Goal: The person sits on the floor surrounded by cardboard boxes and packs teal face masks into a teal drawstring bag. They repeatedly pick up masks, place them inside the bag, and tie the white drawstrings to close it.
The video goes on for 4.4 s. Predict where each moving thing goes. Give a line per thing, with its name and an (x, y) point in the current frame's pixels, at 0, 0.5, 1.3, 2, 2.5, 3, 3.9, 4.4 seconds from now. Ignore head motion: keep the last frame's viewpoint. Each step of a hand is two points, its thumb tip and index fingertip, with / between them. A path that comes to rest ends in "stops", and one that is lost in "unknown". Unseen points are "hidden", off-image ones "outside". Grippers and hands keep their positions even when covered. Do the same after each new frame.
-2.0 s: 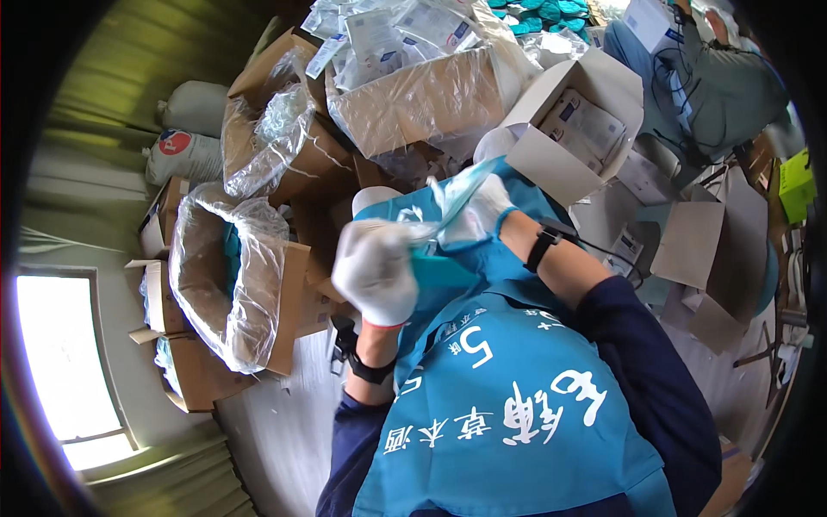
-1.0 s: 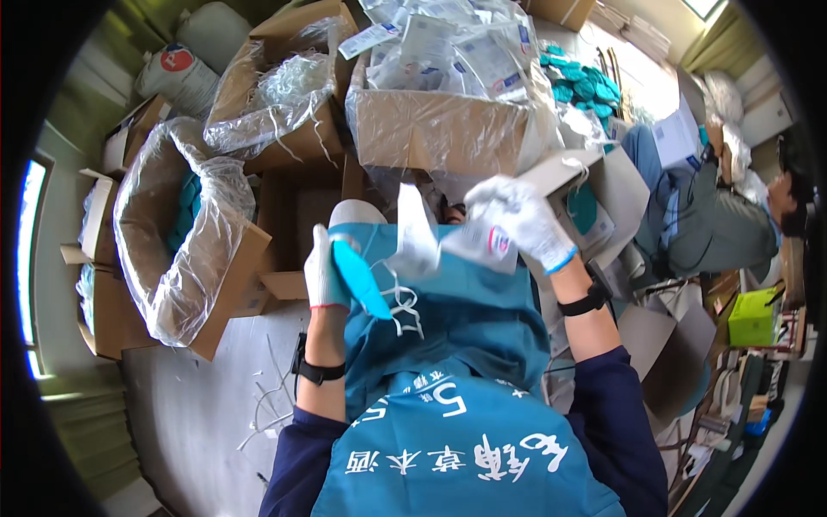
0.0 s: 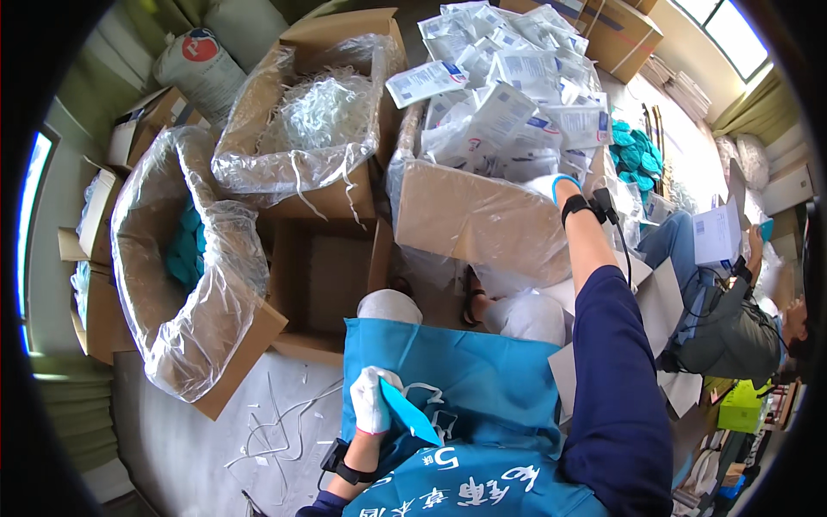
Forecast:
teal face mask stack: (408, 411) (424, 404) (421, 388) (453, 381) (443, 363) (381, 322) (473, 365) (475, 366)
teal face mask: (618, 320) (618, 320) (612, 315) (614, 339) (468, 380) (449, 349) (500, 374) (491, 370)
bunch of white elastic mask straps: hidden hidden hidden hidden hidden hidden (470, 423) (484, 432)
left hand: (367, 369)/(390, 384) (407, 388)/(405, 382) (398, 385)/(403, 371) (434, 389)/(440, 375) (451, 375)/(461, 374) (397, 367)/(405, 341) (469, 381)/(477, 369) (458, 363)/(472, 371)
right hand: (528, 163)/(524, 179) (580, 134)/(573, 142) (612, 292)/(628, 284) (670, 330)/(661, 336) (491, 423)/(477, 432) (498, 437)/(503, 423) (527, 392)/(532, 369) (493, 401)/(481, 412)

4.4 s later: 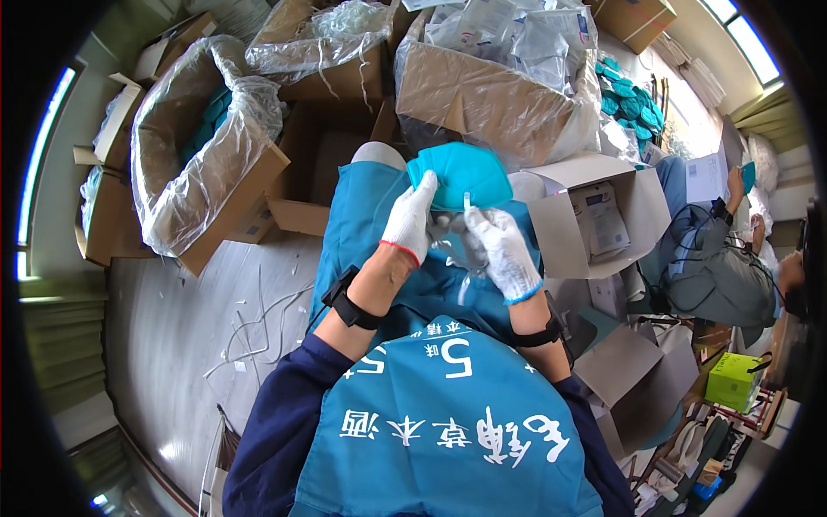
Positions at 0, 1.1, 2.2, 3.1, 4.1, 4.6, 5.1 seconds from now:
teal face mask stack: (452, 173) (348, 234) (402, 197) (422, 215) (187, 99) hidden hidden
teal face mask: (468, 177) (356, 233) (406, 200) (419, 216) (191, 98) hidden hidden
bunch of white elastic mask straps: (460, 252) (370, 297) (417, 259) (468, 185) (472, 210) (496, 215) (494, 208)
left hand: (436, 165)/(450, 181) (351, 243)/(360, 230) (386, 177)/(391, 174) (432, 224)/(435, 218) (178, 161)/(189, 142) (449, 228)/(472, 186) (471, 232)/(480, 207)
right hand: (469, 208)/(457, 224) (562, 115)/(545, 117) (434, 195)/(432, 185) (440, 185)/(445, 193) (484, 186)/(475, 187) (532, 166)/(523, 172) (527, 174)/(510, 173)

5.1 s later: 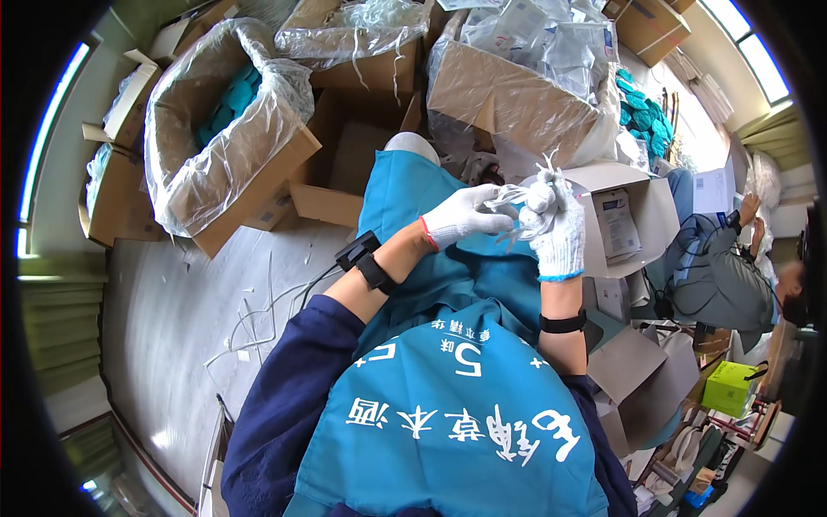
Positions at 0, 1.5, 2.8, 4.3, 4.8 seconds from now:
bunch of white elastic mask straps: (530, 204) (539, 204) (528, 209) (500, 311) (484, 361)
left hand: (509, 225)/(515, 203) (483, 194)/(486, 214) (517, 224)/(516, 236) (489, 311)/(485, 314) (464, 356)/(446, 357)
right hand: (560, 175)/(546, 173) (585, 183)/(564, 170) (575, 187)/(562, 176) (498, 302)/(487, 315) (485, 355)/(490, 384)

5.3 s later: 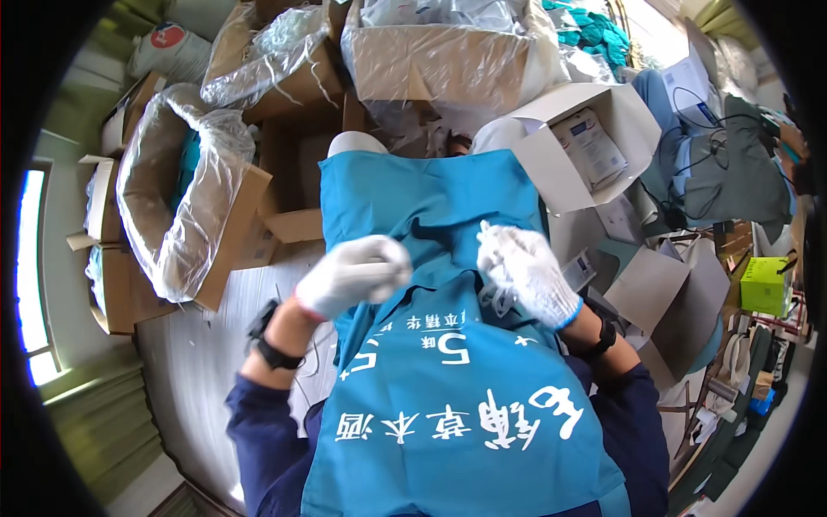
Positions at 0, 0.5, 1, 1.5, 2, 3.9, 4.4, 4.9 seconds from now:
bunch of white elastic mask straps: (498, 271) (488, 271) (478, 271) (480, 294) (482, 316) (599, 254) (547, 255) (472, 152)
left hand: (394, 269)/(398, 271) (490, 260)/(487, 258) (477, 264)/(464, 287) (484, 275)/(478, 292) (436, 324)/(428, 339) (367, 270)/(374, 293) (283, 163)/(302, 172) (470, 177)/(466, 152)
right hand: (494, 231)/(484, 249) (481, 233)/(473, 221) (482, 262)/(483, 283) (473, 267)/(487, 299) (495, 307)/(501, 326) (625, 180)/(629, 223) (570, 189)/(566, 217) (486, 146)/(466, 147)

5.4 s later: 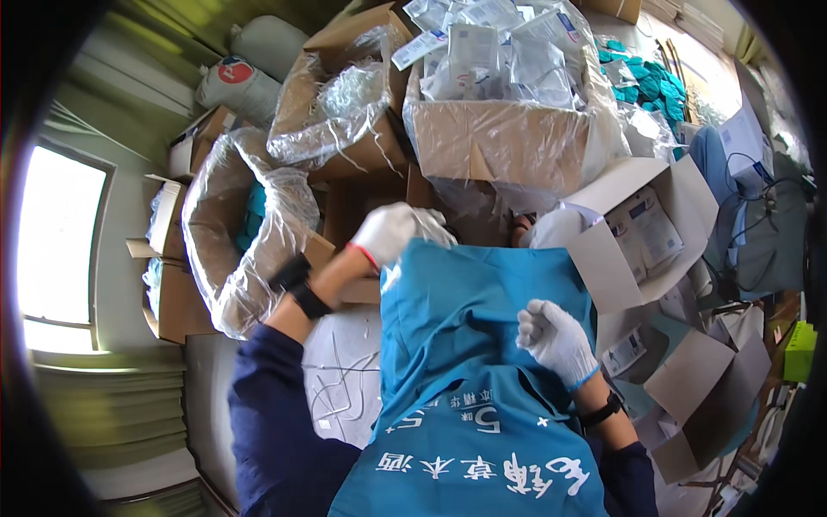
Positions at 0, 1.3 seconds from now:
left hand: (411, 212)/(417, 213) (428, 224)/(421, 216)
right hand: (548, 301)/(538, 309) (610, 226)/(619, 209)

